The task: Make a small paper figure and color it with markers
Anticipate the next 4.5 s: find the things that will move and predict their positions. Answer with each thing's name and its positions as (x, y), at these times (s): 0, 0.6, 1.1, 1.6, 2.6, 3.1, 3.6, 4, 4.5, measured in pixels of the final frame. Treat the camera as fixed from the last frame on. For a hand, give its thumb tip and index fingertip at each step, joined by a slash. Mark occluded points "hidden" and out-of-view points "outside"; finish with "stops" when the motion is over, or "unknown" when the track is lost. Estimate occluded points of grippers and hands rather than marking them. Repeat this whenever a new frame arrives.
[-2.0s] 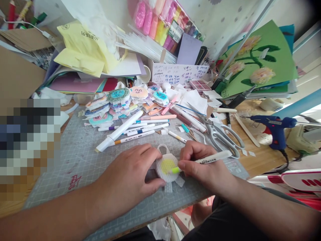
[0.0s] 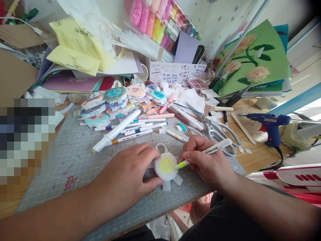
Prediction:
white marker with neon yellow tip: (204, 154) (201, 150) (203, 151) (204, 155) (198, 158) (282, 128) hidden (283, 170) (223, 156)
left hand: (159, 177)/(159, 162) (164, 179)/(159, 162) (162, 178)/(159, 163) (163, 177)/(160, 162) (159, 174)/(159, 163) (138, 130)/(143, 122) (176, 230)/(162, 205) (149, 195)/(150, 180) (169, 191)/(170, 160)
right hand: (183, 155)/(193, 159) (180, 147)/(188, 153) (183, 150)/(192, 156) (181, 152)/(191, 159) (178, 157)/(188, 161) (284, 113)/(266, 118) unknown

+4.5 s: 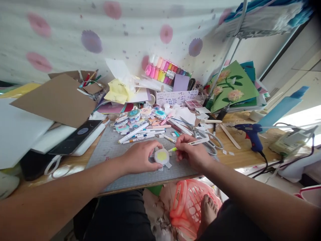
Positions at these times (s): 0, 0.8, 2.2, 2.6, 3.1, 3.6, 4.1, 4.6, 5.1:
white marker with neon yellow tip: (190, 145) (173, 140) (171, 143) (170, 144) (169, 143) (174, 141) (178, 141) (178, 142) (175, 140)
right hand: (175, 145)/(179, 146) (168, 150)/(172, 151) (165, 155)/(170, 155) (164, 156)/(168, 156) (164, 152)/(166, 153) (168, 149)/(171, 151) (172, 149)/(176, 150) (171, 152)/(176, 153) (168, 147)/(173, 149)

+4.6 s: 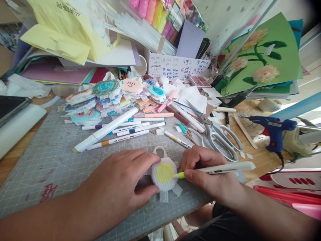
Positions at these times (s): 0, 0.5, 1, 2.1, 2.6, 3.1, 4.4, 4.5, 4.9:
small white paper figure with yellow center: (165, 173) (165, 174) (165, 176) (163, 181) stops
white marker with neon yellow tip: (214, 171) (206, 161) (240, 144) (191, 164) (189, 171) (148, 135) stops
white marker with pale yellow tip: (178, 140) (178, 140) (178, 140) (178, 140) (178, 140) (182, 144) (202, 187) (207, 190) (222, 197)
thick white marker: (107, 129) (107, 129) (107, 129) (107, 129) (107, 129) (101, 122) stops
left hand: (157, 185)/(160, 169) (158, 185)/(161, 168) (154, 174)/(156, 156) (148, 173)/(165, 156) (147, 180)/(160, 171) (131, 142)/(134, 143) (161, 199)/(150, 191) (165, 205)/(150, 193) (163, 193)/(145, 208)
right hand: (183, 171)/(192, 174) (178, 161)/(186, 164) (215, 145)/(221, 147) (188, 167)/(192, 173) (202, 176)/(193, 173) (195, 153)/(187, 150) (166, 186)/(166, 187) (174, 188)/(172, 193) (180, 192)/(180, 204)

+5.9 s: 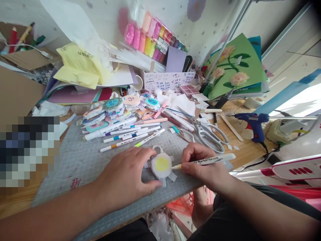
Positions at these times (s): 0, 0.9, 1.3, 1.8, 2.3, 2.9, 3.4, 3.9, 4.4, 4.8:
small white paper figure with yellow center: (162, 165) (162, 165) (161, 166) (159, 171) stops
white marker with pale yellow tip: (204, 162) (201, 164) (202, 158) (190, 159) (192, 162) (165, 155) (161, 141) (154, 139) (164, 141) (164, 141)
white marker with orange tip: (124, 143) (124, 143) (124, 143) (124, 143) (124, 143) (124, 143) (124, 143) (131, 139) (138, 134) (147, 127)
left hand: (158, 181)/(156, 157) (157, 175)/(158, 157) (156, 176)/(158, 155) (153, 169)/(164, 162) (157, 173)/(162, 169) (160, 174)/(150, 171) (142, 150)/(137, 163) (137, 144)/(133, 148) (114, 138)/(113, 143) (130, 136)/(130, 140)
right hand: (181, 166)/(188, 166) (179, 169)/(187, 169) (180, 163)/(187, 161) (178, 160)/(172, 158) (168, 166)/(172, 163) (134, 164)/(155, 162) (163, 143)/(164, 137) (163, 135)/(163, 140) (162, 132)/(158, 131) (155, 134)/(155, 136)

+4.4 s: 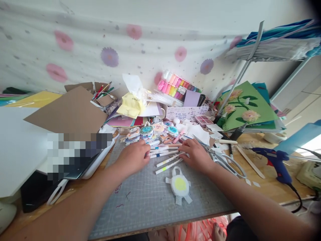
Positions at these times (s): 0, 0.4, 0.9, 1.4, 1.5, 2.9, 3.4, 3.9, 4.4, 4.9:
white marker with orange tip: (164, 154) (170, 149) (187, 171) (201, 177) (211, 170) (215, 188) stops
left hand: (147, 154)/(146, 157) (160, 154)/(160, 157) (177, 182)/(167, 182) (179, 180)/(167, 191) (176, 175)/(162, 189) (178, 195)/(176, 178) (176, 193)/(176, 178) stops
right hand: (181, 155)/(177, 153) (175, 155)/(175, 158) (174, 168)/(169, 170) (190, 171)/(193, 176) (200, 162)/(204, 167) (197, 189)/(204, 191) (198, 187)/(204, 190) (198, 185)/(204, 188) (197, 186)/(204, 189) (196, 188)/(202, 190)

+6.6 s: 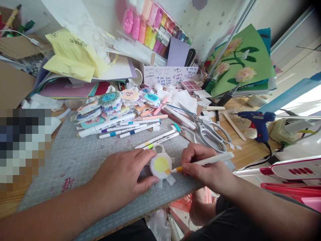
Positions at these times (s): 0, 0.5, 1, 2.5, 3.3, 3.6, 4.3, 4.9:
right hand: (182, 167)/(190, 169) (180, 170)/(188, 170) (180, 168)/(187, 168) (182, 163)/(189, 165) (181, 162)/(189, 165) (182, 161)/(189, 165) (183, 162)/(191, 166) (185, 160)/(191, 165)

